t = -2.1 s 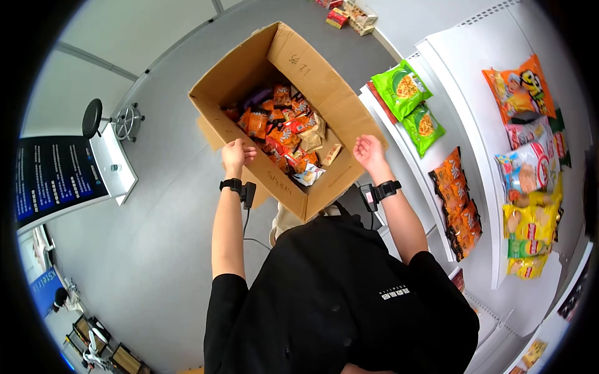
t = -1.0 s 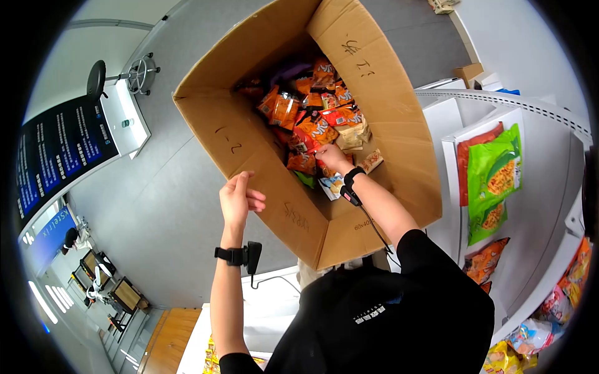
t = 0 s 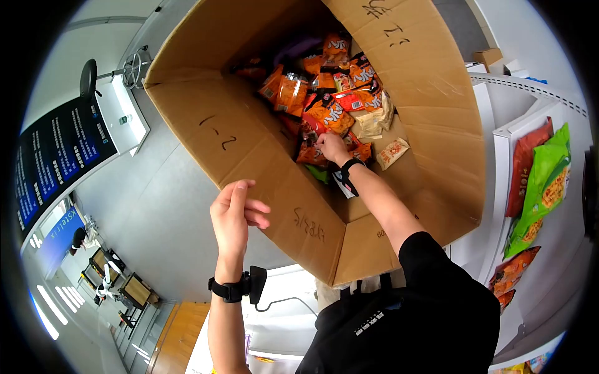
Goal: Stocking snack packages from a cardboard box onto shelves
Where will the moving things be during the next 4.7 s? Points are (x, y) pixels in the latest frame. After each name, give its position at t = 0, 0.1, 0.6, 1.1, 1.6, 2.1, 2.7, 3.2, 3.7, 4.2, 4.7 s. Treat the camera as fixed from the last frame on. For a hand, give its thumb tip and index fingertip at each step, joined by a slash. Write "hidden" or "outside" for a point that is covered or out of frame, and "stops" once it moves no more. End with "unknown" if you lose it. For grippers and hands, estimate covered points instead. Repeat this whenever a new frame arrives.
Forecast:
orange snack bag with black ends: (330, 116) (329, 117) (340, 118) (385, 142) (424, 218) (430, 269) (475, 305) (490, 306) (498, 281) (498, 284) (506, 281)
left hand: (240, 183)/(255, 186) (240, 184)/(254, 186) (238, 189)/(252, 188) (240, 188)/(254, 185) (309, 300)/(316, 245) (376, 361)/(382, 338) (440, 364)/(445, 348) (470, 343)/(470, 338) (495, 316)/(495, 314) (494, 321)/(492, 317) (491, 330)/(484, 311)
right hand: (319, 144)/(320, 143) (319, 141)/(322, 140) (354, 126)/(355, 125) (425, 204)/(417, 196) (439, 326)/(438, 316) outside/(426, 360) (470, 364)/(475, 352) (480, 355)/(485, 344) (470, 353)/(473, 342) (472, 349)/(474, 339) (474, 346)/(475, 337)

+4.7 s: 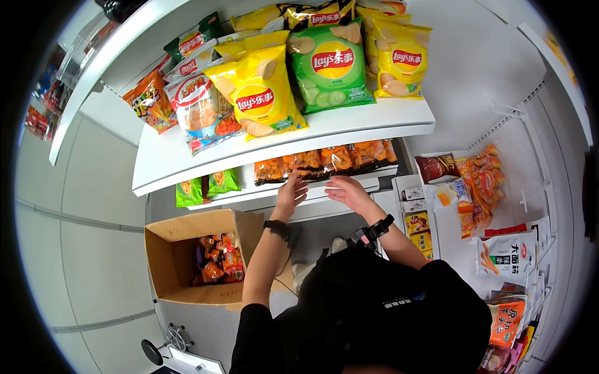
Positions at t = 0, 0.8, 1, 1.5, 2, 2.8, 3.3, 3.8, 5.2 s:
orange snack bag with black ends: hidden hidden hidden hidden (250, 257) (250, 257) (250, 257) (250, 257) (197, 267)
left hand: (295, 172)/(302, 180) (220, 268)/(230, 269) (214, 282)/(219, 282) (197, 293)/(201, 291) (184, 295)/(188, 293) stops
right hand: (336, 178)/(332, 179) (274, 203)/(272, 205) (257, 212)/(258, 215) (225, 230)/(228, 232) (212, 236)/(217, 239) (207, 244)/(216, 245) (232, 245)/(240, 245) (253, 245)/(254, 245) (197, 260)/(199, 259)

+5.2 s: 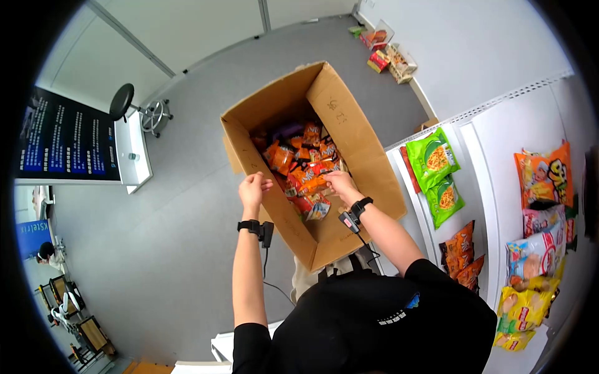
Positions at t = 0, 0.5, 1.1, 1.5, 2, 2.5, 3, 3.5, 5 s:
orange snack bag with black ends: (314, 180) (314, 188) (321, 196) (321, 211) (348, 229) (410, 251) (449, 257) (455, 253) (457, 240)
left hand: (259, 172)/(264, 175) (264, 178)/(265, 177) (314, 212)/(301, 186) (312, 230)/(308, 220) (336, 249)/(333, 244) (394, 271)/(392, 262) (443, 277)/(438, 274) (467, 270)/(463, 267) (388, 243)/(383, 245)
right hand: (324, 176)/(325, 177) (330, 177)/(331, 181) (340, 191)/(339, 197) (334, 193)/(336, 194) (373, 212)/(369, 213) (449, 245)/(443, 244) (478, 282)/(476, 276) (471, 301)/(466, 299) (440, 269)/(434, 270)

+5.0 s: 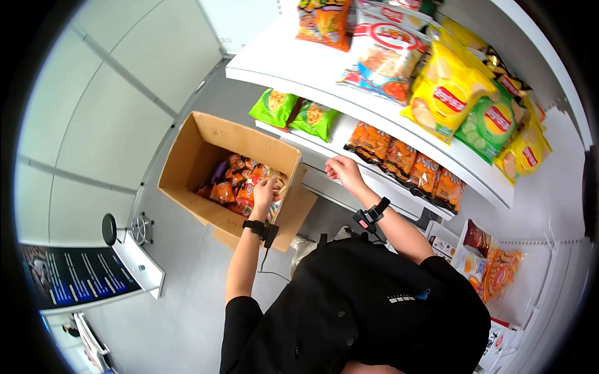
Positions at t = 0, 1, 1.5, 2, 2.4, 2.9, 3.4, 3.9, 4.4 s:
orange snack bag with black ends: hidden (251, 193) (251, 193) (251, 193) (251, 193) (251, 193) (250, 192) (245, 189) (244, 181)
left hand: (274, 178)/(277, 183) (199, 201)/(202, 202) (185, 194)/(185, 195) (181, 185)/(181, 187) (182, 184)/(183, 187) (185, 184)/(187, 187) stops
right hand: (331, 161)/(327, 166) (279, 173)/(287, 180) (266, 165)/(280, 176) (248, 166)/(259, 171) (244, 177)/(252, 182) (255, 185)/(262, 190) (256, 187)/(260, 192) (249, 182)/(252, 190) (247, 178)/(250, 180)

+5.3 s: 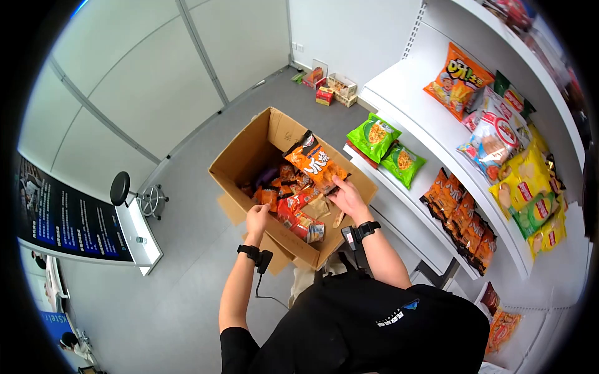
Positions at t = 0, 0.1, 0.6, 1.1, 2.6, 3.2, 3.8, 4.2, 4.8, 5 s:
orange snack bag with black ends: (316, 163) (315, 165) (320, 175) (363, 184) (450, 208) (450, 199) (450, 199) (450, 199) (450, 199) hidden
left hand: (267, 204)/(268, 210) (267, 202)/(267, 207) (308, 194)/(310, 188) (366, 193)/(365, 194) (399, 208)/(392, 204) (378, 204)/(374, 202) (300, 202)/(301, 205) (273, 202)/(274, 206) (245, 192)/(248, 195) (243, 193)/(247, 194)
right hand: (336, 178)/(330, 172) (335, 180)/(329, 174) (346, 195)/(338, 186) (384, 217)/(379, 213) (463, 210)/(453, 211) (463, 216)/(446, 219) (432, 208)/(415, 211) (403, 197)/(390, 204) (346, 169)/(342, 177) (327, 167)/(325, 176)

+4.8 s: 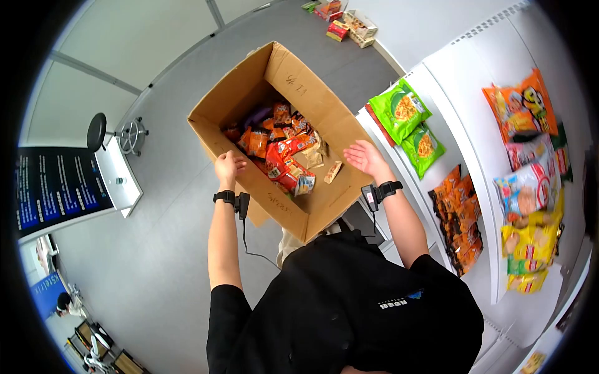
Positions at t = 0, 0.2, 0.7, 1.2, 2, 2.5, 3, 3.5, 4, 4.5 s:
orange snack bag with black ends: (257, 142) (257, 142) (257, 142) (257, 142) (255, 141) (264, 133) (274, 135) (277, 142) (265, 157) (248, 183)
left hand: (231, 151)/(234, 152) (229, 152)/(233, 153) (227, 149)/(234, 152) (227, 149)/(233, 153) (227, 151)/(233, 156) (229, 150)/(235, 153) (231, 151)/(236, 155) (244, 162)/(247, 164) (278, 172)/(248, 155) (269, 174)/(262, 157)
right hand: (358, 140)/(351, 146) (334, 129)/(330, 138) (289, 130)/(289, 138) (270, 127)/(269, 131) (264, 122)/(262, 127) (276, 121)/(272, 129) (288, 136)/(290, 137) (318, 127)/(296, 135) (316, 146)/(286, 147) (277, 202)/(255, 190)

